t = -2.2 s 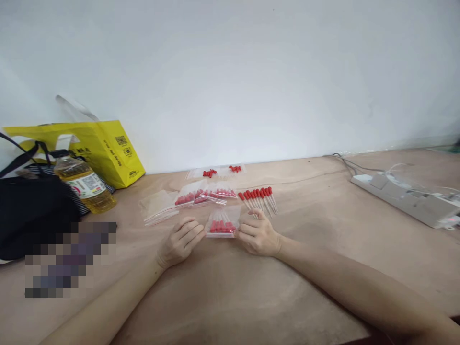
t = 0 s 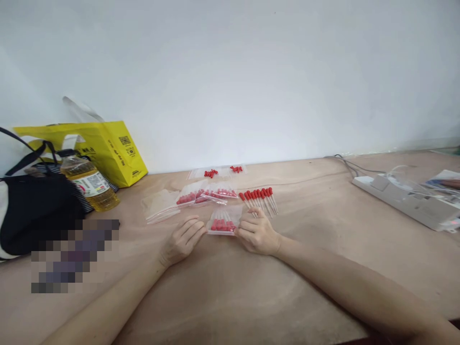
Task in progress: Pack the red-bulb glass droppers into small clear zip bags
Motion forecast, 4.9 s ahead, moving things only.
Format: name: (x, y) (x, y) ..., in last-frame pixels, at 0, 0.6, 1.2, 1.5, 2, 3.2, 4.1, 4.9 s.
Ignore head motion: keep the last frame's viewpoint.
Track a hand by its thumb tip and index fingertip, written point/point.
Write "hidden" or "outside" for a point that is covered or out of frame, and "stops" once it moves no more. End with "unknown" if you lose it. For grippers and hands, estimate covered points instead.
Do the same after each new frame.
clear zip bag filled with red-bulb droppers: (224, 220) (227, 221) (224, 224) (224, 225) (217, 229) (203, 194) stops
small clear zip bag: (160, 205) (160, 205) (160, 205) (160, 205) (160, 205) hidden (214, 236) (220, 236)
left hand: (204, 233)/(207, 233) (208, 235)/(215, 238) (209, 221)/(207, 214) (218, 224)/(216, 217) (218, 244)/(215, 232) unknown
right hand: (239, 231)/(243, 237) (238, 229)/(241, 236) (241, 234)/(237, 230) (242, 237)/(237, 240) (240, 252)/(233, 242) (250, 213)/(251, 214) (250, 213)/(251, 214) (249, 242)/(242, 236)

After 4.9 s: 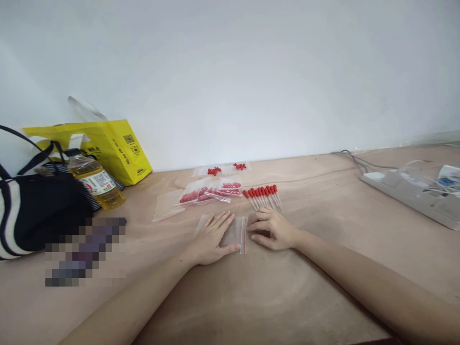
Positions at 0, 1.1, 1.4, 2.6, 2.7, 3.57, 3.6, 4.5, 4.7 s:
small clear zip bag: (224, 234) (232, 232) (233, 231) (236, 229) (236, 230) (240, 231) stops
red-bulb glass dropper: (278, 197) (278, 197) (276, 199) (265, 209) (257, 213) (236, 236) (235, 236) (232, 234) (232, 234)
right hand: (254, 240)/(246, 234) (254, 236)/(250, 230) (253, 197)/(254, 198) (272, 198)/(279, 197) (265, 203)/(272, 204) (253, 230)/(251, 233) (254, 227)/(252, 230) (246, 191)/(247, 192) (255, 183)/(255, 185)

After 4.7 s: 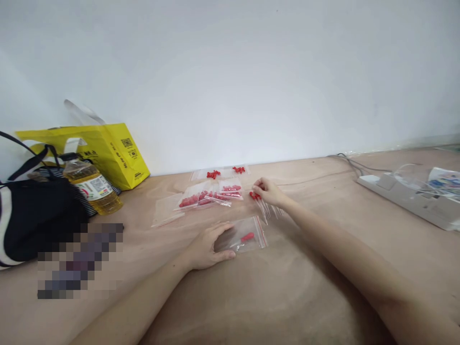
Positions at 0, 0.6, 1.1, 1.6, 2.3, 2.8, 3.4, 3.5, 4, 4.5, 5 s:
red-bulb glass dropper: (259, 200) (267, 223) (248, 237) (240, 239) (238, 240) (238, 240) (238, 240) (238, 240) hidden hidden hidden
red-bulb glass dropper: (259, 204) (259, 204) (259, 204) (259, 204) (257, 202) (272, 214) (254, 228) (251, 229) (238, 238) hidden hidden
right hand: (256, 186)/(255, 188) (274, 203)/(279, 207) (258, 228)/(262, 226) (250, 234)/(254, 232) (248, 192)/(250, 192) (277, 188)/(279, 194) (262, 215)/(265, 218) (260, 219)/(263, 221) (252, 242)/(250, 242) (267, 208)/(269, 210) (270, 190)/(272, 191)

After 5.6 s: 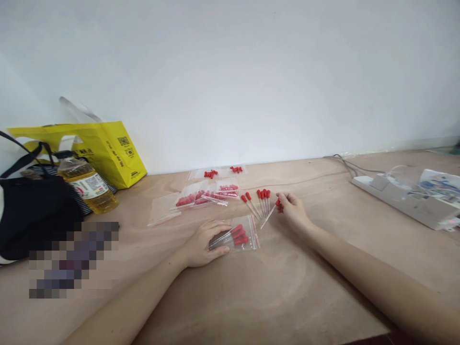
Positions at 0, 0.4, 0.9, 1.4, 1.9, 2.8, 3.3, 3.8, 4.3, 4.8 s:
red-bulb glass dropper: (270, 215) (264, 212) (269, 210) (251, 218) (242, 224) (229, 228) hidden hidden hidden hidden
red-bulb glass dropper: (269, 202) (269, 202) (269, 202) (269, 202) (269, 202) (269, 202) (269, 202) (268, 202) (270, 206) (262, 218)
left hand: (228, 249)/(233, 229) (228, 249)/(233, 228) (228, 249)/(233, 229) (228, 250)/(234, 230) (228, 249)/(230, 223) (228, 249)/(228, 216) (227, 241)/(228, 222) stops
right hand: (279, 192)/(277, 196) (275, 196)/(275, 200) (283, 195)/(282, 199) (262, 207)/(266, 209) (249, 224)/(249, 222) (243, 222)/(236, 221) (248, 229)/(242, 230) (269, 190)/(270, 190) (274, 189)/(274, 192) (274, 197)/(274, 201)

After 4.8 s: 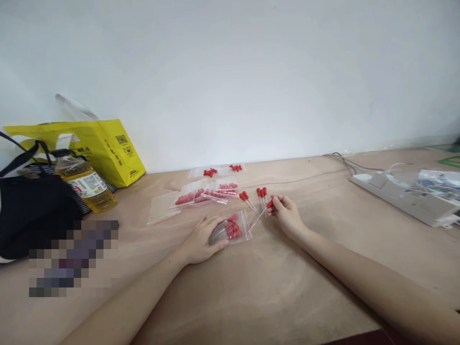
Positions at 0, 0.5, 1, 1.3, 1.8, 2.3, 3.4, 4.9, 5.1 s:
small clear zip bag: (230, 228) (231, 228) (230, 228) (230, 229) (230, 230) (229, 231) (230, 216) stops
red-bulb glass dropper: (261, 216) (259, 216) (254, 220) (242, 229) (232, 232) (229, 234) hidden hidden hidden
left hand: (226, 241)/(227, 220) (226, 241)/(228, 220) (226, 241)/(228, 220) (226, 241)/(228, 220) (226, 239)/(227, 219) (225, 241)/(228, 221) (223, 232)/(227, 234) (217, 231)/(224, 230) (216, 228)/(219, 229)
right hand: (273, 196)/(273, 199) (270, 199)/(271, 202) (265, 207)/(268, 211) (252, 219)/(256, 219) (244, 237)/(246, 231) (241, 237)/(248, 231) (252, 222)/(252, 222) (248, 228)/(251, 231) (249, 227)/(252, 231)

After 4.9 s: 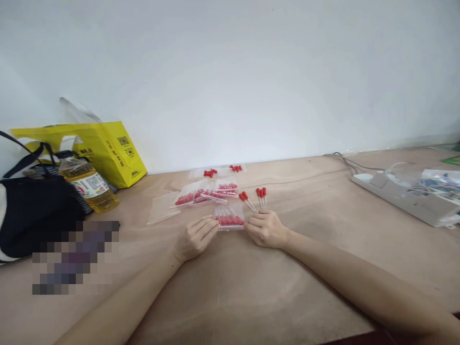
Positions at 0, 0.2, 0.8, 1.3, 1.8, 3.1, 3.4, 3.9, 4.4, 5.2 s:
small clear zip bag: (229, 217) (230, 215) (232, 216) (216, 234) (202, 190) (199, 193) stops
small clear zip bag: (164, 208) (164, 208) (164, 208) (164, 208) hidden (221, 224) (224, 225) (220, 229) (229, 224) (232, 229)
left hand: (215, 231)/(223, 230) (215, 228)/(218, 229) (232, 216)/(221, 203) (215, 216)/(212, 211) (199, 180)/(197, 179) (238, 225)/(236, 222) (235, 241)/(236, 215) (238, 233)/(233, 218) (234, 240)/(231, 207) (237, 244)/(233, 218)
right hand: (247, 228)/(250, 231) (248, 227)/(251, 231) (255, 206)/(254, 202) (246, 216)/(244, 206) (246, 216)/(245, 206) (251, 214)/(247, 211) (249, 226)/(247, 224) (247, 250)/(237, 233) (250, 256)/(235, 237) (266, 189)/(268, 191)

